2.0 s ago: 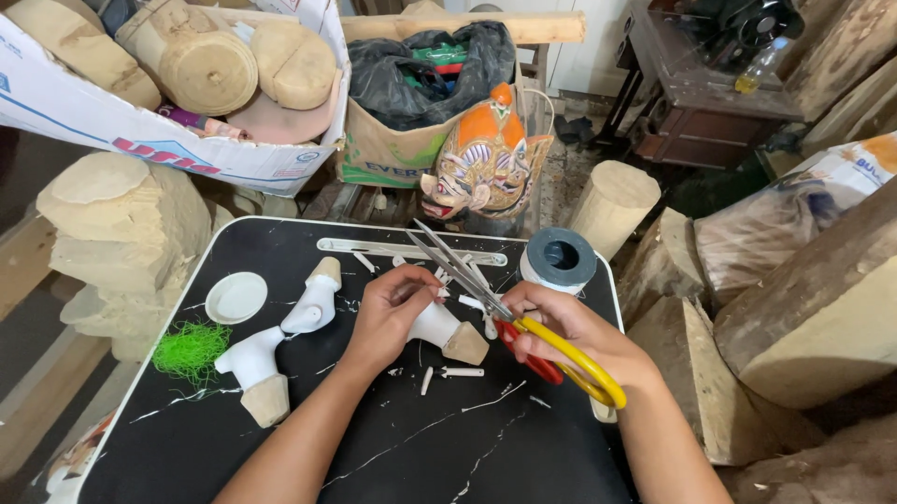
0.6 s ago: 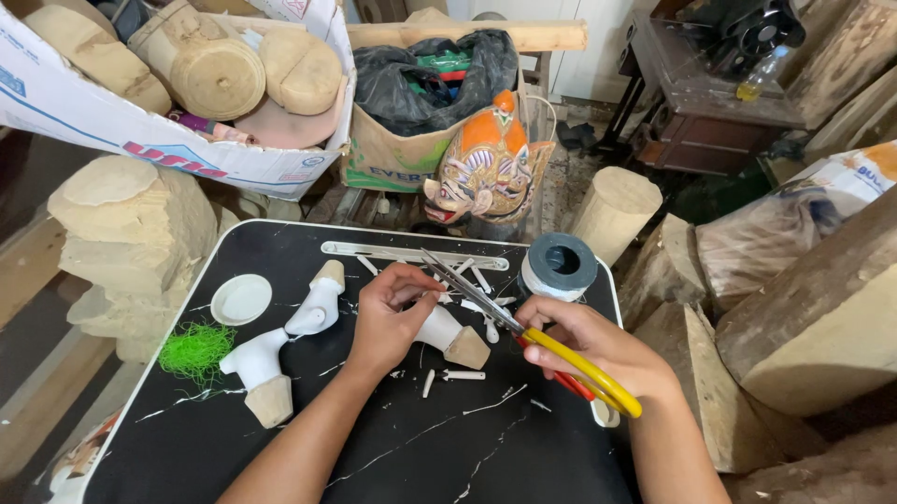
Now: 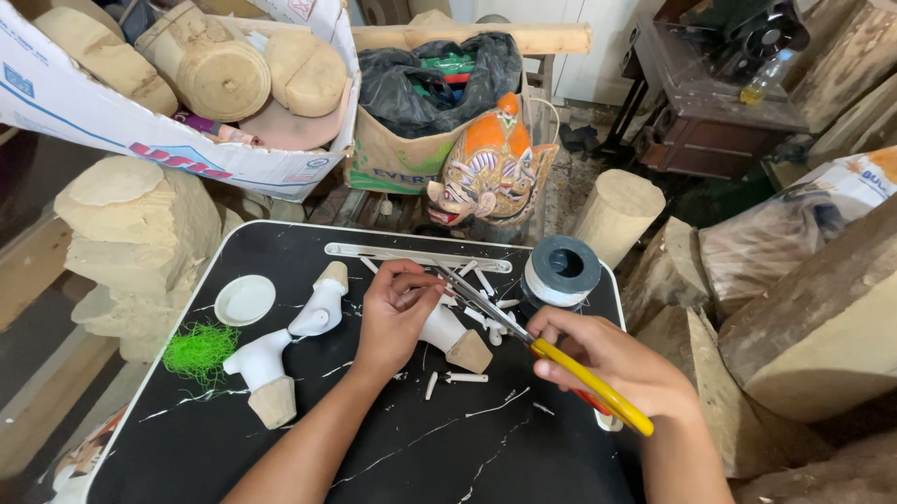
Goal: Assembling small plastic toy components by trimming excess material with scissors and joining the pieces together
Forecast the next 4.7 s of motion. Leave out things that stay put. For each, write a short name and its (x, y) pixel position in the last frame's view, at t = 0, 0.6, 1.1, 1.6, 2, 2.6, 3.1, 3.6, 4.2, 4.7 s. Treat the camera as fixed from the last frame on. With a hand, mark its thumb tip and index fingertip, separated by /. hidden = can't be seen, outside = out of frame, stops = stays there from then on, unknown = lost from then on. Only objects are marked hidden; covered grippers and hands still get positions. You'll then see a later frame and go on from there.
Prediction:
scissors with red and yellow handles: (535, 343) (550, 364) (550, 359) (540, 348) (535, 343) (539, 347) (540, 350) (542, 347) (541, 344) (535, 327)
left hand: (437, 289)/(421, 274) (440, 289)/(421, 276) (443, 291)/(422, 278) (449, 295)/(427, 281) (445, 294)/(425, 277) (435, 288)/(411, 268) (436, 288)/(411, 266) (433, 287)/(429, 252) (425, 290)/(438, 291) (432, 280)/(437, 271)
right hand: (530, 369)/(537, 356) (551, 389)/(565, 384) (547, 377)/(565, 382) (529, 363)/(556, 375) (532, 360)/(552, 369) (533, 381)/(542, 355) (536, 389)/(540, 355) (539, 382)/(544, 352) (539, 383)/(541, 351) (557, 344)/(531, 342)

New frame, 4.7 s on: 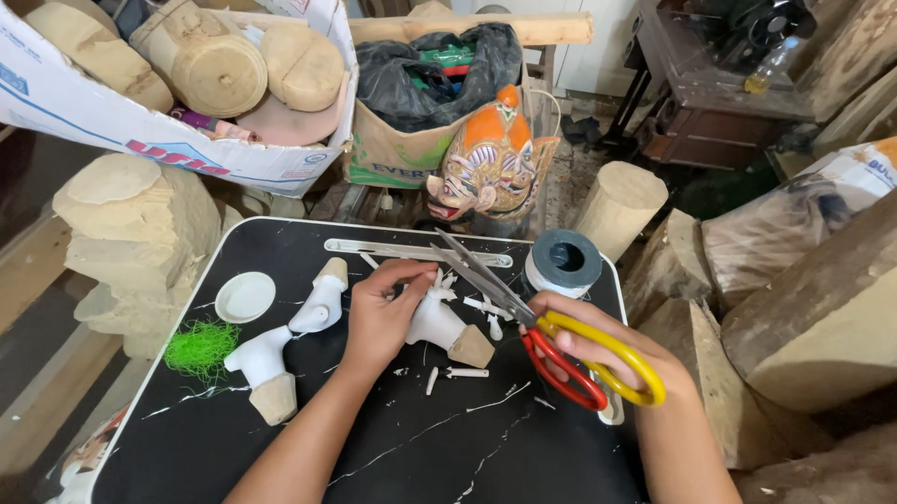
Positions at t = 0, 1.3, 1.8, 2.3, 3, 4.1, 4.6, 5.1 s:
scissors with red and yellow handles: (534, 322) (530, 327) (521, 323) (519, 320) (519, 319) (518, 299) (535, 312) (543, 337)
left hand: (430, 275)/(436, 266) (431, 271)/(429, 267) (429, 271)/(429, 260) (433, 272)/(434, 260) (430, 271)/(434, 262) (406, 290)/(414, 253) (439, 299)/(434, 293) (433, 286)/(438, 284)
right hand: (556, 339)/(530, 337) (562, 309)/(518, 317) (553, 302)/(509, 314) (546, 293)/(504, 327) (536, 295)/(508, 342) (523, 339)/(513, 315) (531, 334)/(523, 322) (561, 328)/(526, 340)

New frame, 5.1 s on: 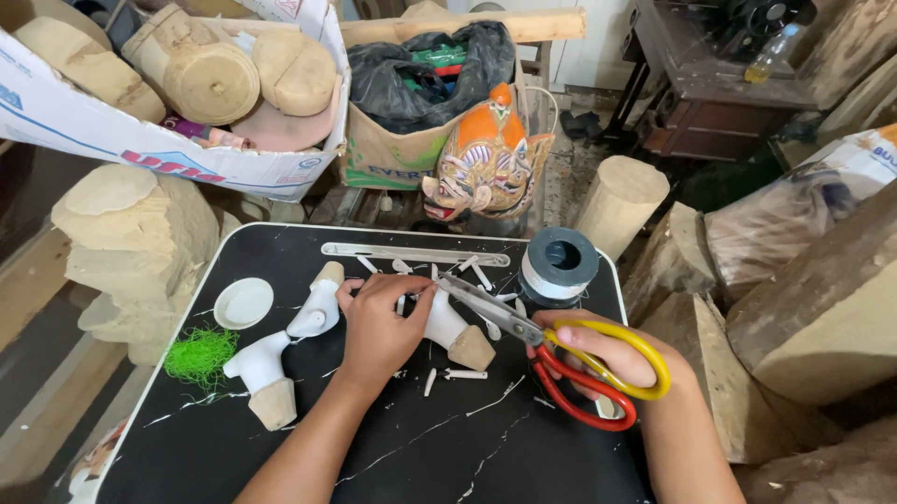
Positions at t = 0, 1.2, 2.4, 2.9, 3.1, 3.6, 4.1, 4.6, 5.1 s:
scissors with red and yellow handles: (540, 336) (529, 328) (526, 325) (506, 339) (499, 352) (516, 408) (504, 408) stops
left hand: (429, 287)/(433, 285) (433, 288)/(437, 283) (422, 285)/(423, 289) (377, 297)/(372, 253) (365, 290)/(359, 253) (381, 282)/(389, 267) (447, 308)/(443, 280) (463, 312)/(458, 291) (470, 323)/(467, 308)
right hand: (557, 327)/(524, 339) (550, 296)/(511, 323) (544, 301)/(508, 318) (508, 363)/(499, 350) (506, 385)/(490, 353) (554, 416)/(514, 399) (546, 411)/(502, 396) (505, 341)/(500, 316) (487, 323)/(482, 302)

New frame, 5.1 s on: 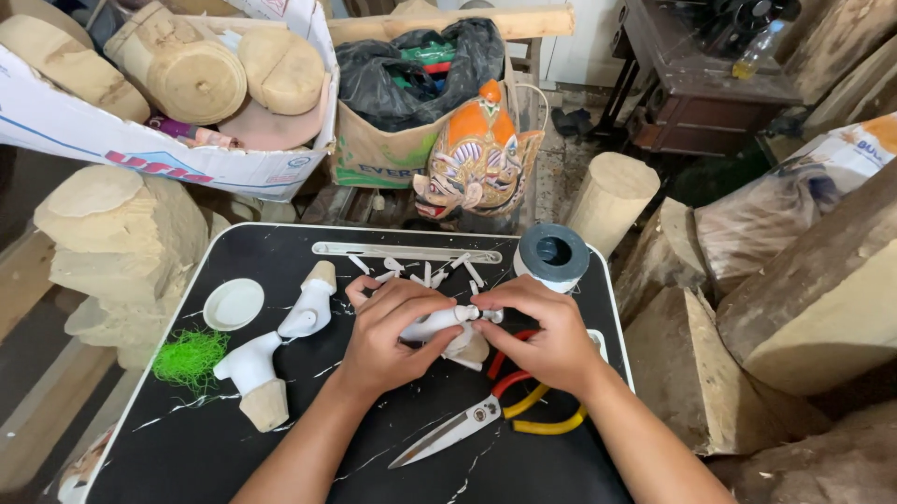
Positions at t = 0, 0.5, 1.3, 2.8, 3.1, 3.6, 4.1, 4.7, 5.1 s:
left hand: (459, 322)/(455, 307) (458, 323)/(456, 305) (456, 323)/(455, 301) (446, 303)/(446, 305) (441, 304)/(439, 312) (442, 308)/(447, 294) (445, 304)/(449, 305) (441, 298)/(439, 305) (437, 299)/(437, 306)
right hand: (476, 321)/(471, 301) (473, 315)/(470, 311) (469, 313)/(464, 304) (464, 308)/(459, 305) (459, 309)/(457, 307) (460, 307)/(459, 301) (458, 306)/(459, 299) (453, 306)/(453, 304) (453, 306)/(451, 306)

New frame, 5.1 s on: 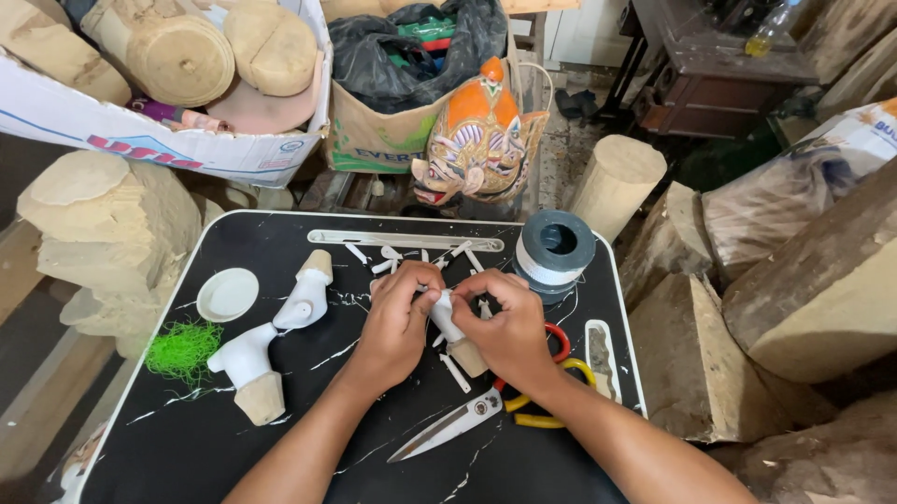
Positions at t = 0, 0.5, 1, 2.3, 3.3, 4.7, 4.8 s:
white puppet torso with wooden base: (453, 328) (453, 328) (457, 324) (457, 291) (463, 277) stops
left hand: (437, 290)/(437, 297) (434, 284)/(436, 294) (418, 324)/(432, 277) (427, 297)/(440, 279) (439, 322)/(420, 304) (448, 332)/(433, 313) (444, 332)/(433, 320)
right hand: (454, 297)/(452, 297) (454, 297)/(452, 294) (489, 296)/(467, 276) (466, 316)/(471, 252) (465, 302)/(482, 247) stops

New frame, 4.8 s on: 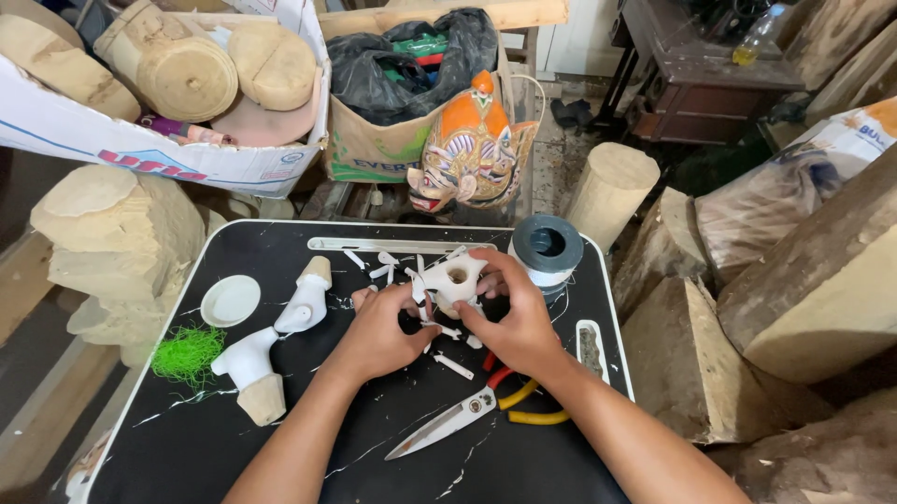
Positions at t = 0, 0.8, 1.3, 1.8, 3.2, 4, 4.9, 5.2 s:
slim white puppet arm piece: (454, 367) (454, 367) (454, 367) (454, 367) (449, 367) (448, 372) (475, 341) (483, 335)
left hand: (437, 332)/(425, 322) (437, 332)/(423, 303) (396, 337)/(412, 295) (374, 293)/(389, 279) (355, 283)/(378, 279) (359, 284)/(380, 279) (368, 291)/(382, 282) (368, 286)/(379, 274)
right hand: (458, 306)/(473, 252) (457, 305)/(472, 249) (457, 314)/(474, 244) (514, 279)/(503, 263) (444, 371)/(449, 362) (444, 386)/(440, 377) (470, 346)/(470, 328) (479, 339)/(473, 328)

